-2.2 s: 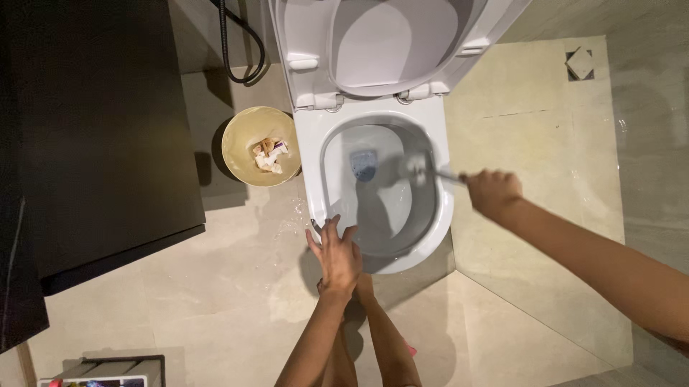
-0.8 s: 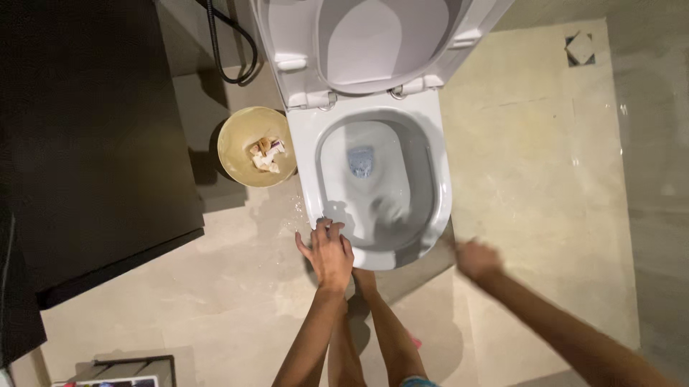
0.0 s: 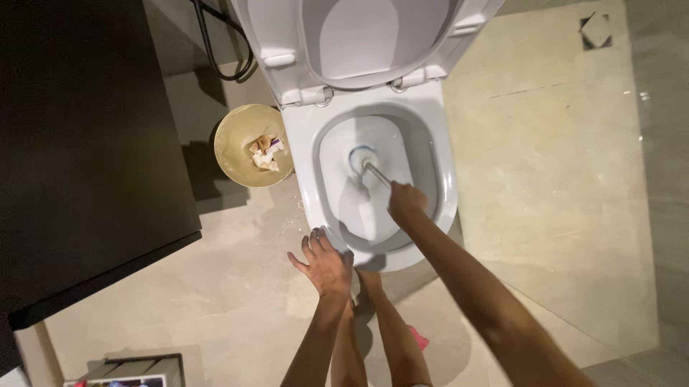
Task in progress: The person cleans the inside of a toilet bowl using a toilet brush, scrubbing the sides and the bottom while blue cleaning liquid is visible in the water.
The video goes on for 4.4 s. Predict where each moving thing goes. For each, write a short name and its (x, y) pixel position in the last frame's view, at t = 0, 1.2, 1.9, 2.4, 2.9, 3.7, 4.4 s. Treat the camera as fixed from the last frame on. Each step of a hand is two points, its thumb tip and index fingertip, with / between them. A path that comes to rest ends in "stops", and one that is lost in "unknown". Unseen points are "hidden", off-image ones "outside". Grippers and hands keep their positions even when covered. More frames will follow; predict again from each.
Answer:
toilet brush with white head and metal handle: (379, 175) (386, 249) (393, 262) (386, 260) (419, 250) (366, 169) (397, 222)
left hand: (345, 254)/(318, 230) (337, 257)/(322, 228) (335, 257)/(324, 229) (339, 262)/(326, 233) (343, 266)/(323, 234) (331, 260)/(318, 233) (331, 270)/(320, 244)
right hand: (399, 198)/(398, 190) (412, 273)/(402, 250) (427, 287)/(422, 272) (431, 288)/(424, 277) (449, 269)/(438, 255) (374, 186)/(373, 185) (436, 245)/(433, 234)

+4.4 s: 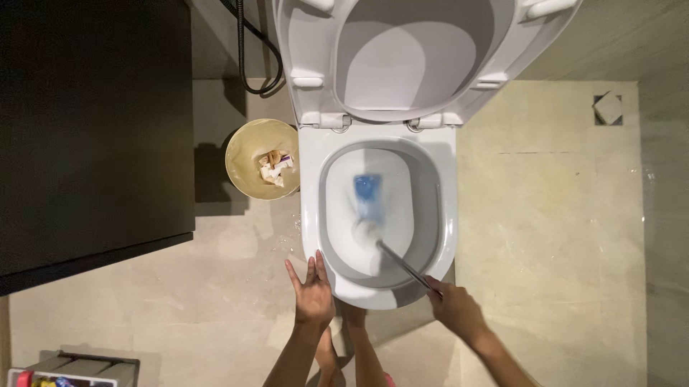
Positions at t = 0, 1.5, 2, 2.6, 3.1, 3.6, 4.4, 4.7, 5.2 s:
toilet brush with white head and metal handle: (395, 257) (360, 271) (367, 229) (374, 209) (423, 278) (367, 225) (352, 213) (400, 216) (364, 204)
left hand: (322, 293)/(316, 265) (351, 278)/(354, 246) (383, 235)/(376, 238) (400, 214)/(381, 210) (442, 274)/(433, 266) (372, 238)/(373, 235) (383, 220)/(363, 217) (421, 228)/(402, 219) (387, 210)/(374, 198)
right hand: (431, 286)/(428, 275) (369, 276)/(365, 291) (395, 253)/(392, 268) (378, 251)/(387, 260) (458, 279)/(460, 303) (352, 269)/(361, 268) (354, 261)/(367, 272) (388, 260)/(395, 271) (372, 236)/(380, 245)

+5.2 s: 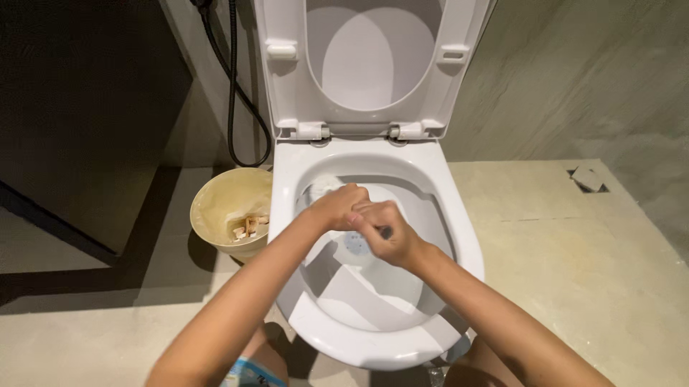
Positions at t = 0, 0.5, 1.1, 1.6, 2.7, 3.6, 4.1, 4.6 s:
toilet brush with white head and metal handle: (344, 204) (372, 207) (395, 211) (340, 223) (427, 236) (332, 226) (350, 206) (414, 212)
left hand: (376, 225)/(359, 218) (397, 228)/(387, 219) (422, 236)/(399, 238) (375, 245)/(357, 233) (442, 259)/(438, 251) (268, 246)/(272, 222) (199, 289)/(207, 275) (175, 251)/(189, 239)
right hand: (358, 218)/(370, 237) (379, 221)/(396, 241) (383, 258)/(402, 277) (356, 243)/(366, 258) (439, 227)/(443, 256) (333, 251)/(332, 254) (342, 235)/(341, 246) (405, 235)/(407, 235)

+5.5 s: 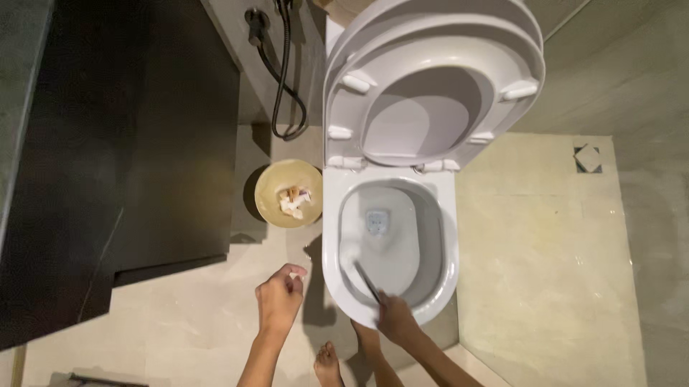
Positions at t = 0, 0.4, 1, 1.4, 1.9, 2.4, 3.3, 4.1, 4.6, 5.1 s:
toilet brush with white head and metal handle: (367, 282) (378, 253) (375, 237) (387, 242) (422, 283) (423, 248) (418, 272) (412, 297) (428, 283) (377, 272)
left hand: (294, 278)/(300, 271) (313, 300)/(313, 291) (311, 311)/(310, 307) (315, 301)/(316, 297) (329, 323)/(323, 300) (338, 321)/(328, 323) (334, 324)/(327, 323) (335, 317)/(326, 317) (336, 317)/(325, 318) (338, 314)/(331, 318)
right hand: (383, 310)/(380, 297) (378, 293)/(382, 285) (378, 254)/(378, 239) (412, 273)/(404, 252) (451, 304)/(440, 280) (446, 268)/(434, 248) (452, 287)/(438, 275) (443, 301)/(442, 292) (467, 293)/(456, 278) (395, 293)/(393, 289)

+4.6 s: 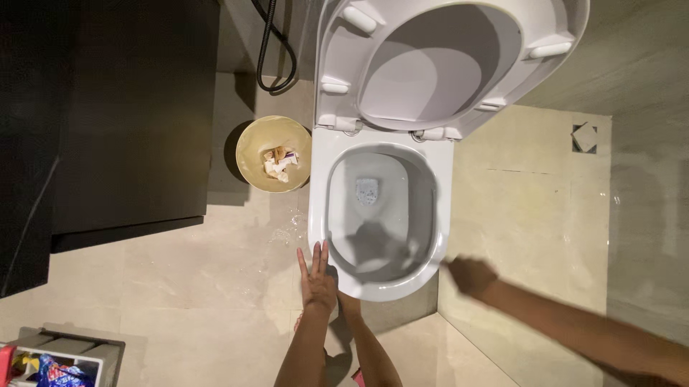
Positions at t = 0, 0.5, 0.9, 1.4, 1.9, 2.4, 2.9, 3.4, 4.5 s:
toilet brush with white head and metal handle: (424, 257) (372, 243) (390, 191) (373, 200) (374, 207) (393, 276) (356, 222) (362, 200) (370, 198)
left hand: (327, 289)/(316, 289) (329, 286)/(322, 290) (332, 282)/(329, 286) (338, 266)/(336, 276) (329, 279)/(331, 284) (328, 281)/(326, 286) (325, 291)/(325, 288) (329, 281)/(327, 284) (336, 268)/(337, 270)
right hand: (465, 269)/(454, 252) (390, 267)/(388, 262) (386, 206)/(384, 215) (377, 212)/(379, 208) (384, 233)/(382, 212) (430, 291)/(418, 268) (382, 266)/(378, 239) (376, 236)/(376, 216) (371, 207)/(374, 201)

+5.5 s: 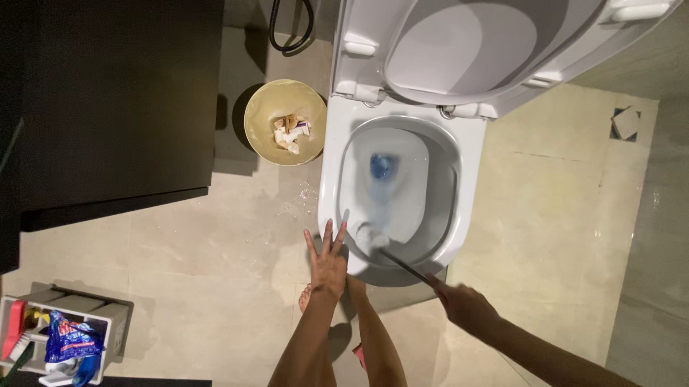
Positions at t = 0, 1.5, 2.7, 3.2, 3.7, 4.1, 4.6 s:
toilet brush with white head and metal handle: (402, 263) (469, 188) (384, 182) (397, 227) (397, 259) (435, 250) (431, 253)
left hand: (332, 273)/(334, 270) (327, 270)/(328, 270) (342, 257)/(335, 269) (334, 266)/(332, 268) stops
right hand: (450, 270)/(436, 246) (504, 229)/(489, 200) (386, 209)/(392, 202) (420, 255)/(417, 242) (434, 279)/(429, 260) (474, 261)/(475, 255) (471, 265)/(453, 240)

